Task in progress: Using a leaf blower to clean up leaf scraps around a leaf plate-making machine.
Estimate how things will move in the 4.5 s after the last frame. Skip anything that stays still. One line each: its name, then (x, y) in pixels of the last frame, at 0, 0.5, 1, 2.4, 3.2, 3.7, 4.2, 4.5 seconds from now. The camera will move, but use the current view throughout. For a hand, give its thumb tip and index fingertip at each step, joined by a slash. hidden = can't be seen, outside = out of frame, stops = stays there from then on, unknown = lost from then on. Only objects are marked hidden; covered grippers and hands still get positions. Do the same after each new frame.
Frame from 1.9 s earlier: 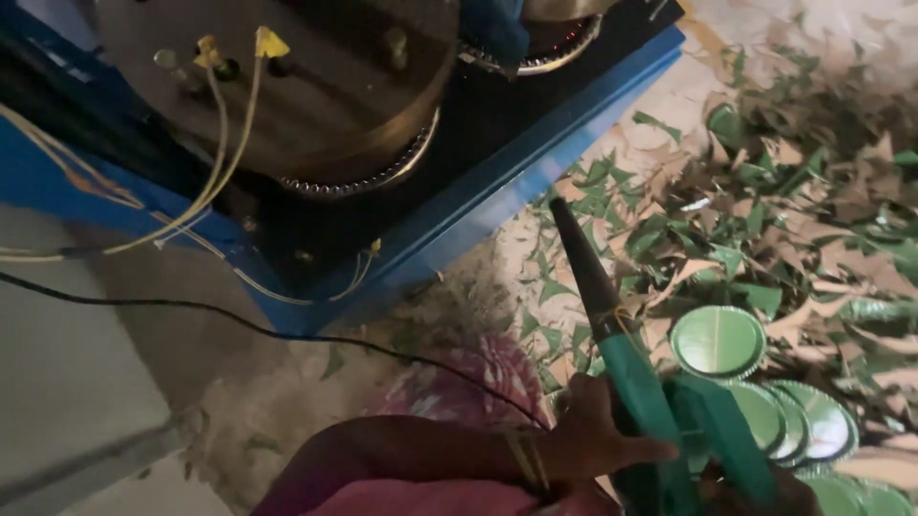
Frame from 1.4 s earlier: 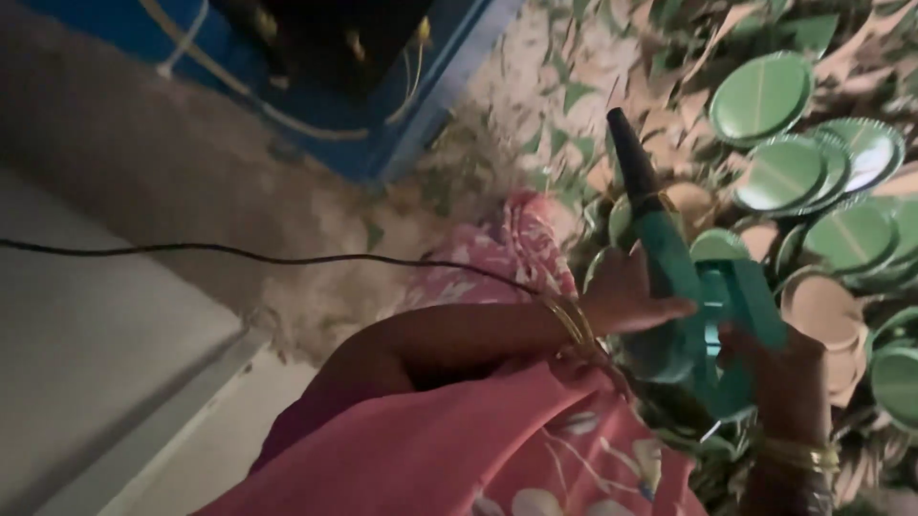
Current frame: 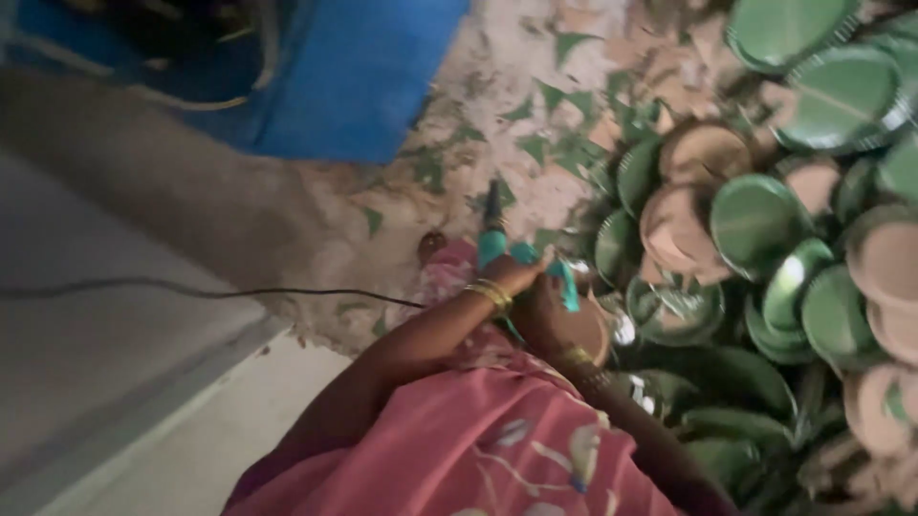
green electric leaf blower: (512, 262) (517, 256) (444, 248) (192, 323) (132, 337) (135, 308) (138, 284) (210, 308)
left hand: (548, 263)/(520, 287) (555, 269)/(548, 267) (466, 249)/(459, 251) (214, 324)/(195, 333) (149, 338)/(143, 335) unknown
right hand: (525, 300)/(530, 296) (536, 311)/(545, 304) (564, 299)/(569, 273) (447, 200)/(445, 195) outside outside outside (314, 53)/(303, 44)

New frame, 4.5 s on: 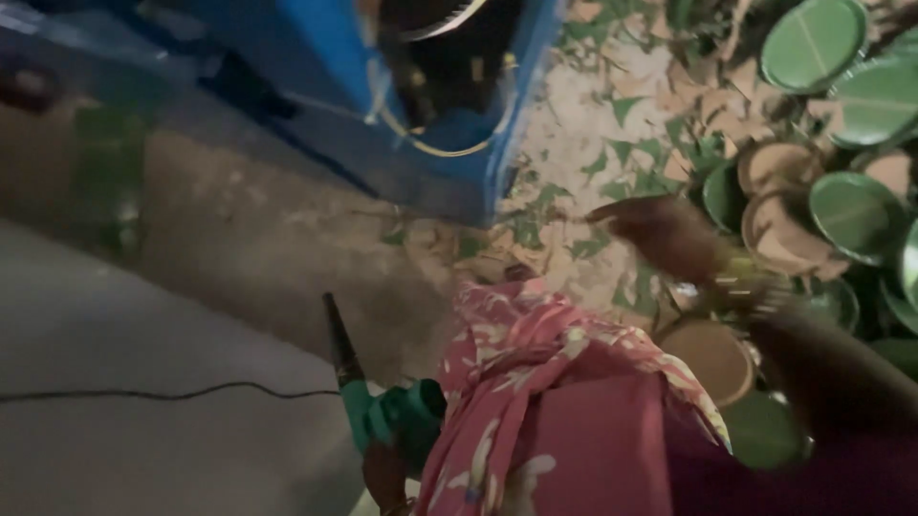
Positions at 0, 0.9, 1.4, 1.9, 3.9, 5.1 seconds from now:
green electric leaf blower: (384, 416) hidden hidden (504, 439) hidden (503, 492)
thin metal rod: (571, 219) hidden hidden outside (629, 43) (640, 184)
green leaf scrap: hidden hidden hidden hidden outside (657, 118)

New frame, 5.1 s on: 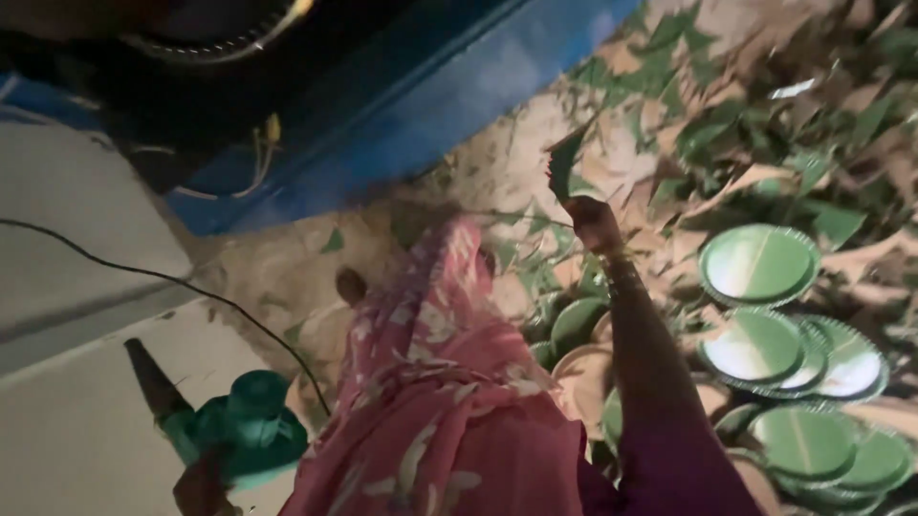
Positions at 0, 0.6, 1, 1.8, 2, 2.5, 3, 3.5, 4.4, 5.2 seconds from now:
green electric leaf blower: (229, 430) (263, 387) (257, 377) (260, 365) (262, 365) (278, 332) (274, 320) (283, 314) (199, 244) (175, 237)
thin metal rod: (519, 216) hidden hidden (536, 186) (531, 192) (620, 146) (566, 96) outside (365, 170) hidden
left hand: (335, 488)/(333, 479) (269, 455)/(265, 436) (269, 383)/(268, 404) (264, 375)/(259, 392) (272, 372)/(264, 381) (282, 342)/(276, 348) (286, 322)/(274, 342) (301, 325)/(287, 336) (226, 259)/(206, 272) (199, 253)/(193, 261)
right hand: (567, 209)/(562, 202) (564, 321)/(561, 320) (596, 295)/(587, 286) (600, 247)/(594, 241) (611, 266)/(609, 258) (661, 269)/(656, 265) (641, 238)/(640, 232) (551, 55)/(545, 55) (275, 26)/(287, 35) outside

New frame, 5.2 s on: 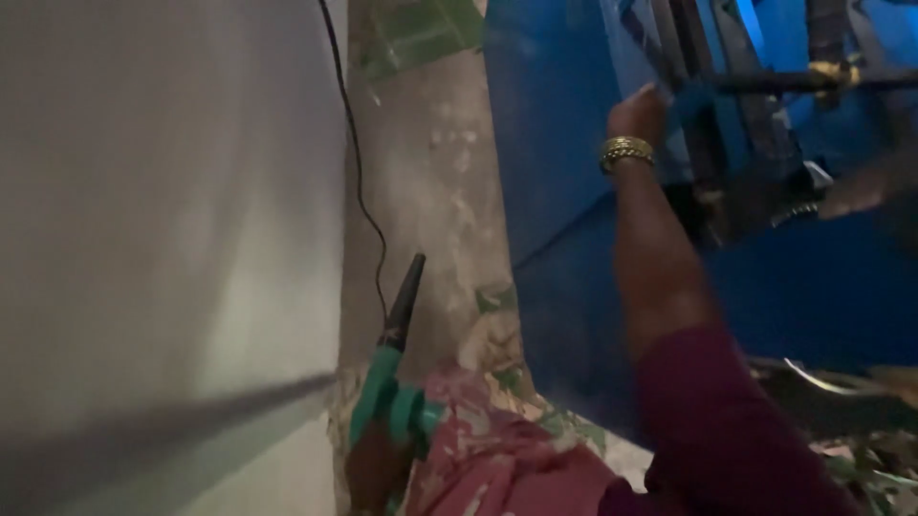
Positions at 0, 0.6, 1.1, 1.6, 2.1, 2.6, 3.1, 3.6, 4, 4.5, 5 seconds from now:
green electric leaf blower: (390, 409) (373, 382) (420, 311) (496, 355) (657, 414) (690, 405) (692, 384) (657, 388) (648, 365) (683, 304) (645, 328)
left hand: (411, 436)/(388, 436) (405, 432)/(399, 398) (427, 342)/(400, 348) (528, 394)/(481, 395) outside/(686, 471) (564, 435)/(549, 409) (541, 410)/(523, 393) (544, 299)/(545, 289) (609, 210)/(588, 219) (567, 216)/(558, 219) (513, 253)/(509, 253)
right hand: (638, 96)/(642, 97) (618, 92)/(651, 75) (437, 342)/(447, 305) (467, 404)/(476, 388) (649, 471)/(660, 457) (696, 447)/(699, 439) (704, 422)/(706, 417) (687, 431)/(684, 426) (663, 406)/(663, 402) (666, 333)/(669, 334) (622, 353)/(630, 357)

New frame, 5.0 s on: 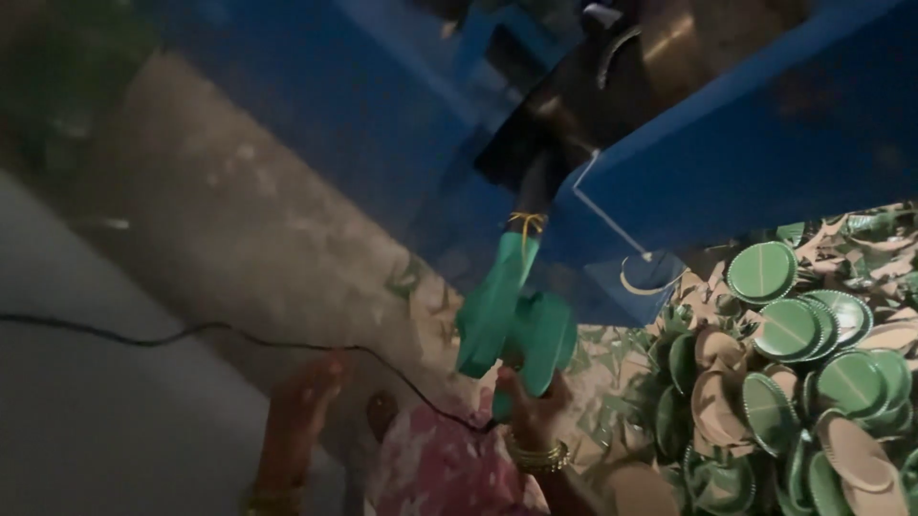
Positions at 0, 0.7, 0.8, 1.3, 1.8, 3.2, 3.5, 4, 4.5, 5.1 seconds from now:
green electric leaf blower: (512, 318) (521, 344) (522, 355) (545, 397) (606, 461) (643, 378) (655, 382) (688, 332) (728, 282) (699, 275)
left hand: (332, 370)/(335, 356) (338, 367)/(334, 370) (358, 363)/(352, 361) (405, 373)/(389, 364) (483, 378)/(457, 365) (627, 311)/(607, 314) (631, 312)/(609, 314) (660, 257)/(650, 263) (664, 238)/(659, 238) (629, 233)/(628, 233)
right hand: (509, 369)/(521, 357) (515, 397)/(525, 387) (518, 408)/(528, 397) (559, 462)/(565, 432) outside/(632, 507) (665, 416)/(674, 405) (700, 427)/(697, 416) (734, 350)/(731, 347) (769, 278)/(775, 282) (751, 267)/(745, 264)

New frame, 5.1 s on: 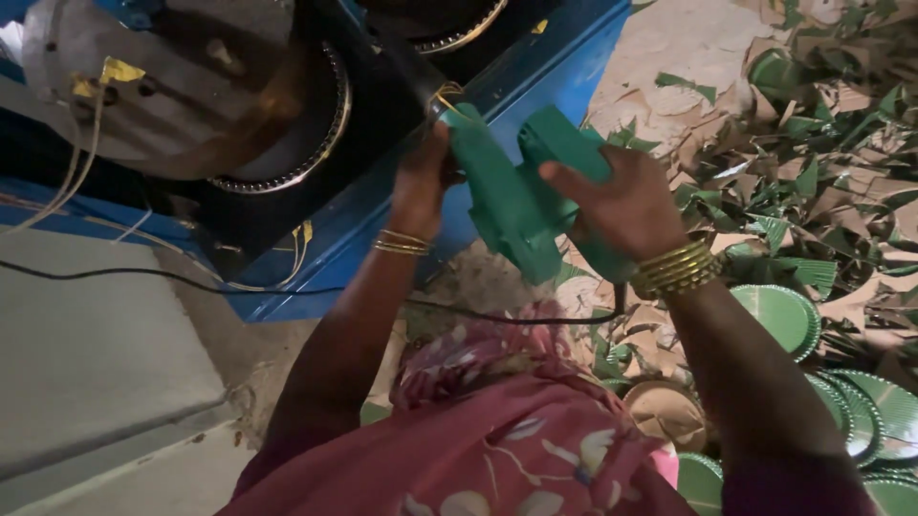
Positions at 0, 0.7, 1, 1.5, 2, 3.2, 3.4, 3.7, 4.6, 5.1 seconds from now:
green electric leaf blower: (519, 189) (475, 173) (469, 167) (465, 157) (612, 202) (691, 137) (694, 159) (655, 221) (544, 231) (585, 255)
left hand: (441, 126)/(462, 137) (398, 119)/(415, 115) (390, 118)/(417, 122) (389, 107)/(401, 113) (546, 127)/(570, 146) (649, 55)/(646, 56) (652, 76)/(653, 86) (599, 162)/(603, 147) (495, 192)/(498, 177) (547, 209)/(542, 183)
right hand: (547, 168)/(574, 181) (495, 151)/(518, 151) (489, 152)/(519, 146) (488, 141)/(519, 143) (649, 203)/(668, 215) (787, 78)/(765, 116) (775, 114)/(765, 143) (723, 184)/(725, 219) (581, 207)/(606, 224) (646, 231)/(639, 245)

